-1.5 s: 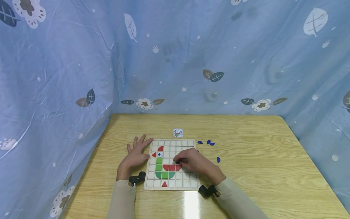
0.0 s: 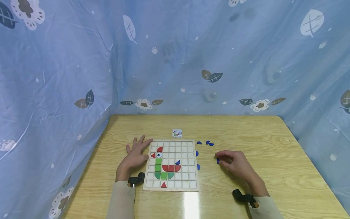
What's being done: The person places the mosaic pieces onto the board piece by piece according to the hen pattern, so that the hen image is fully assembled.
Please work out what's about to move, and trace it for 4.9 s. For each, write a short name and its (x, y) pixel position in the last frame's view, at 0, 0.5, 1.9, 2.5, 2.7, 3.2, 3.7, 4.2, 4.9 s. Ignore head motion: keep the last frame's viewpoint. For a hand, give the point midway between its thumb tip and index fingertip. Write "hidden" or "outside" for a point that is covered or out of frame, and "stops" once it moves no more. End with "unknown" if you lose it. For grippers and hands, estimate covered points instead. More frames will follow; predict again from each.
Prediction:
blue semicircle mosaic piece: (218, 161) (220, 164) (200, 157) (186, 156) stops
blue semicircle mosaic piece: (197, 153) (197, 153) (197, 153) hidden hidden hidden hidden (204, 157) (206, 161)
right hand: (219, 161) (220, 164) (201, 159) (184, 157) (183, 158) (183, 156) (191, 153) (204, 157) (206, 162)

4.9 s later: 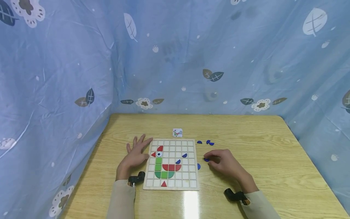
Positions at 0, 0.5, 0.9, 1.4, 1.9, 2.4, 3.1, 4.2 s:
blue semicircle mosaic piece: (207, 160) (204, 159) (190, 161) (185, 162) stops
blue semicircle mosaic piece: (199, 166) (199, 166) hidden hidden hidden (204, 168) (209, 167) (194, 167)
right hand: (207, 161) (204, 160) (190, 162) (183, 165) (188, 163) (204, 168) (207, 169) (194, 169)

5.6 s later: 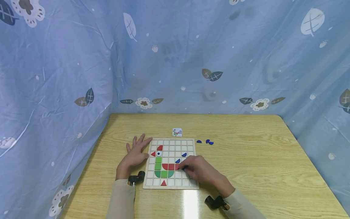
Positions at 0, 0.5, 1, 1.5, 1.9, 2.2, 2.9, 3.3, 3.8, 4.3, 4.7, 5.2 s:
blue semicircle mosaic piece: (211, 143) (211, 143) (211, 143) (211, 143) (206, 147) (199, 151) (190, 154) stops
right hand: (183, 170) (201, 150) (212, 141) (210, 143) (207, 147) (199, 152) (189, 155) (189, 156) (204, 145) (209, 141) (205, 139) (204, 143)

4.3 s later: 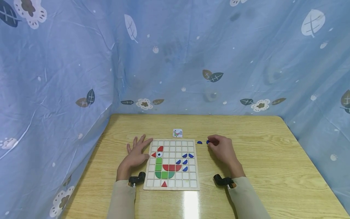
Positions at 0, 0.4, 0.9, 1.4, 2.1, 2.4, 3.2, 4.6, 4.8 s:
blue semicircle mosaic piece: (208, 142) (206, 140) (205, 143) (199, 151) (190, 161) stops
blue semicircle mosaic piece: (200, 142) (200, 142) (200, 142) (200, 142) (200, 142) (200, 142) (200, 142) (200, 146) (200, 154)
right hand: (209, 142) (206, 139) (205, 144) (193, 157) (190, 162) (190, 163) (200, 149) (201, 146) (201, 154)

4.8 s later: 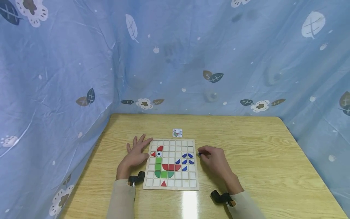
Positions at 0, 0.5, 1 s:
blue semicircle mosaic piece: (200, 154) (193, 169) (191, 169)
right hand: (201, 154) (193, 169) (189, 171)

